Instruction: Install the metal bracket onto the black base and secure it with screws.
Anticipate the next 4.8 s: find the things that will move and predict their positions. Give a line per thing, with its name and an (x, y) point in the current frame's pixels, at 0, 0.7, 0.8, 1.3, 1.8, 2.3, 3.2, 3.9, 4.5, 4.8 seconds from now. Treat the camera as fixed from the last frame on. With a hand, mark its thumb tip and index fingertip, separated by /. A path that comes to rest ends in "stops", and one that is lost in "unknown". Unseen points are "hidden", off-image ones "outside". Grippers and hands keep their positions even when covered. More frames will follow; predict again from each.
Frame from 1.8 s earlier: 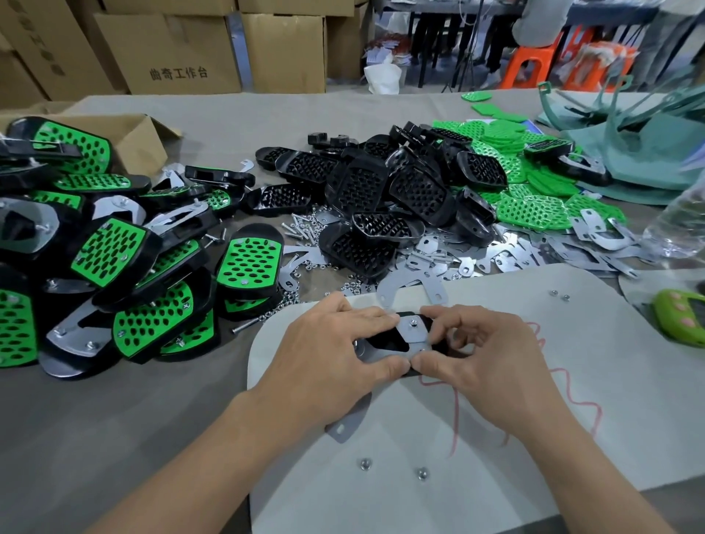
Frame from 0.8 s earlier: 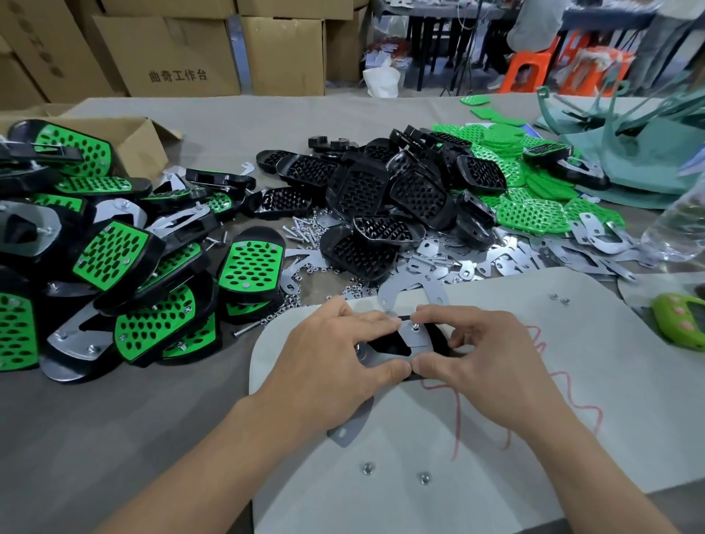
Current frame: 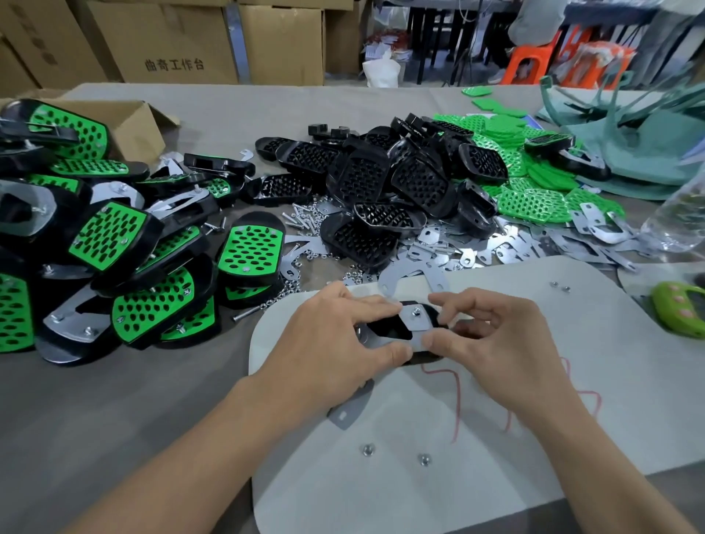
right hand: (418, 340)/(436, 319) (422, 326)/(428, 316) (431, 306)/(422, 299) (432, 316)/(420, 309) (425, 322)/(423, 305) (421, 318)/(421, 306) (422, 312)/(424, 309) (423, 322)/(416, 307) (432, 314)/(426, 309) (425, 316)/(430, 320)

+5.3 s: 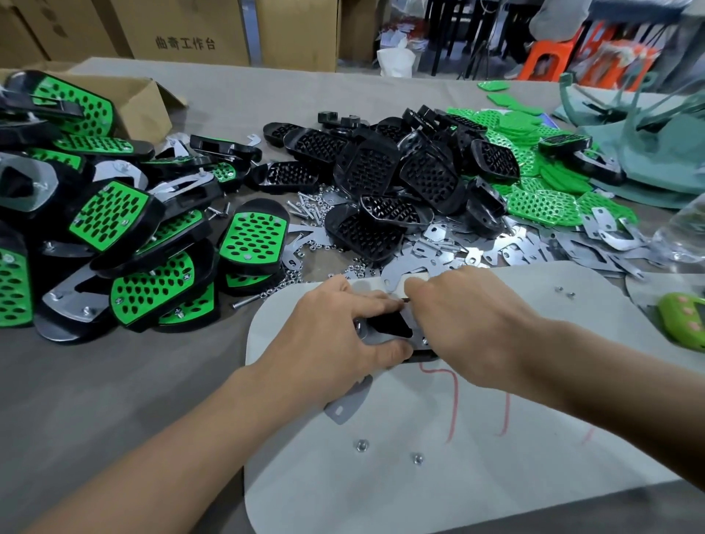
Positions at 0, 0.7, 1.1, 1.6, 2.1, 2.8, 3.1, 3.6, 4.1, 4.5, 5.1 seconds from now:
black base with metal bracket: (397, 329) (397, 329) (395, 331) (396, 330) (396, 330) (401, 330) (400, 330) (387, 318) (379, 310) stops
left hand: (412, 348)/(409, 295) (412, 349)/(406, 296) (409, 349)/(407, 295) (412, 350)/(407, 295) (410, 350)/(408, 296) (410, 348)/(405, 295) (414, 345)/(407, 293) (404, 329)/(384, 289) (410, 317)/(382, 286) (411, 320)/(382, 285) (411, 313)/(382, 284)
right hand: (422, 326)/(427, 310) (426, 316)/(426, 307) (429, 320)/(430, 312) (429, 312)/(434, 312) (424, 318)/(431, 312) (355, 247)/(346, 251) (359, 260)/(349, 261) (362, 252)/(357, 254) (415, 302)/(415, 303) (415, 300)/(418, 304) (415, 296)/(410, 306)

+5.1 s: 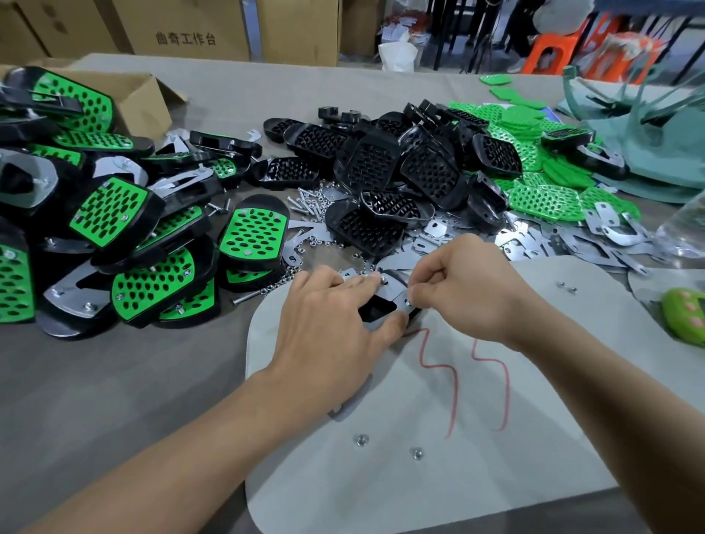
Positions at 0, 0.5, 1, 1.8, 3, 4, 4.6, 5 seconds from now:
left hand: (411, 308)/(383, 279) (416, 308)/(382, 281) (410, 311)/(377, 265) (410, 314)/(376, 282) (411, 308)/(377, 270) (412, 311)/(379, 277) stops
right hand: (416, 291)/(411, 302) (404, 284)/(418, 301) (413, 291)/(423, 303) (414, 301)/(416, 306) (438, 308)/(425, 302) (420, 302)/(420, 298) (410, 302)/(420, 299) (392, 293)/(440, 308)

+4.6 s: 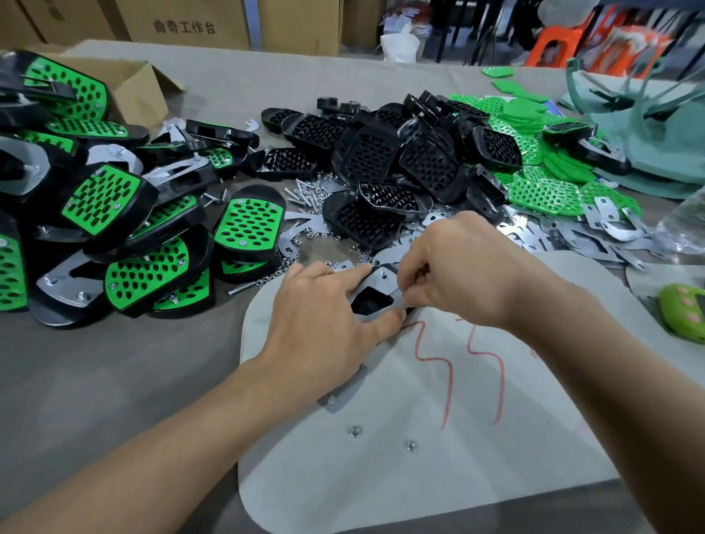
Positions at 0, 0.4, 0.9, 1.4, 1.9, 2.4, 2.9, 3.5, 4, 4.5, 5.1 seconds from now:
black base with metal bracket: (373, 298) (372, 299) (376, 298) (376, 298) (368, 302) (369, 292) (386, 269) (335, 245) (325, 228) (351, 265) (373, 303)
curved grey metal plate: (389, 254) (389, 254) (389, 254) (389, 254) (389, 254) (389, 254) (389, 254) (399, 293) (356, 282) hidden hidden
left hand: (409, 301)/(377, 271) (411, 303)/(374, 269) (408, 303)/(374, 260) (408, 301)/(373, 263) (403, 314)/(384, 273) (380, 332)/(374, 201) (359, 268)/(393, 204) (348, 275)/(315, 183) (341, 258)/(299, 186) (359, 295)/(349, 224) (393, 313)/(391, 265)
right hand: (406, 294)/(416, 291) (389, 285)/(436, 301) (425, 269)/(427, 309) (424, 299)/(397, 292) (391, 296)/(364, 304) (416, 265)/(409, 246) (405, 293)/(392, 256) (420, 293)/(403, 285) (346, 304)/(334, 286) (423, 276)/(415, 280) (414, 281)/(413, 269)

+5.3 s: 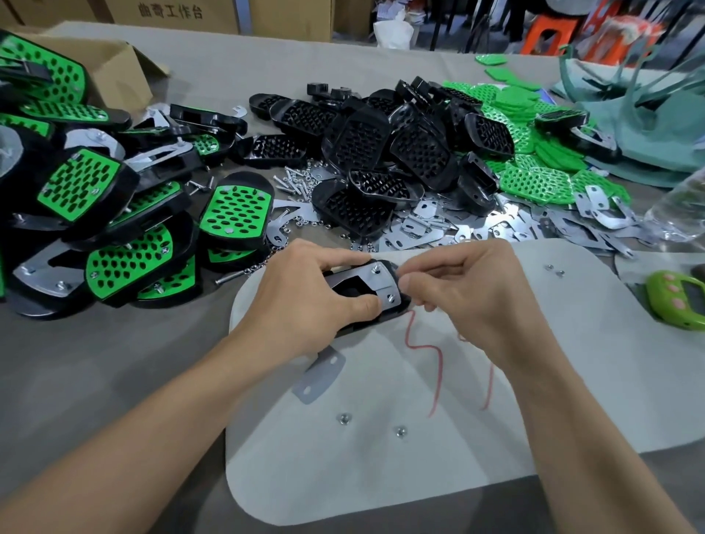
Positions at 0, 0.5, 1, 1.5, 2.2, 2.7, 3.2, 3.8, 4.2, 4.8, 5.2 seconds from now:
right hand: (403, 283)/(399, 277) (395, 288)/(387, 292) (383, 292)/(391, 299) (420, 303)/(395, 287) (405, 338)/(386, 297) (383, 314)/(384, 304) (405, 328)/(387, 302) (400, 325)/(384, 301) (406, 313)/(395, 310) (410, 293)/(402, 301) (406, 296)/(399, 303)

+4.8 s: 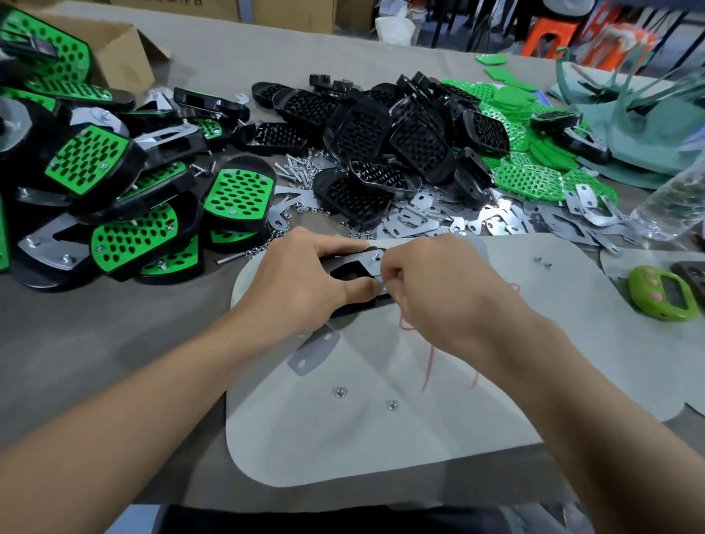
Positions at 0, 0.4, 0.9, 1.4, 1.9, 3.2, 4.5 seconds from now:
black base with metal bracket: (357, 279) (353, 279) (354, 279) (352, 280) (353, 278) (343, 271) (324, 265)
left hand: (379, 286)/(370, 240) (382, 286)/(373, 240) (382, 287)/(372, 240) (382, 286)/(372, 240) (381, 285)/(369, 240) (361, 291)/(375, 242) (346, 282)/(355, 229)
right hand: (405, 278)/(398, 285) (401, 280)/(395, 285) (401, 281)/(393, 282) (429, 283)/(382, 287) (396, 289)/(383, 289) (386, 283)/(372, 235) (371, 295)/(343, 256)

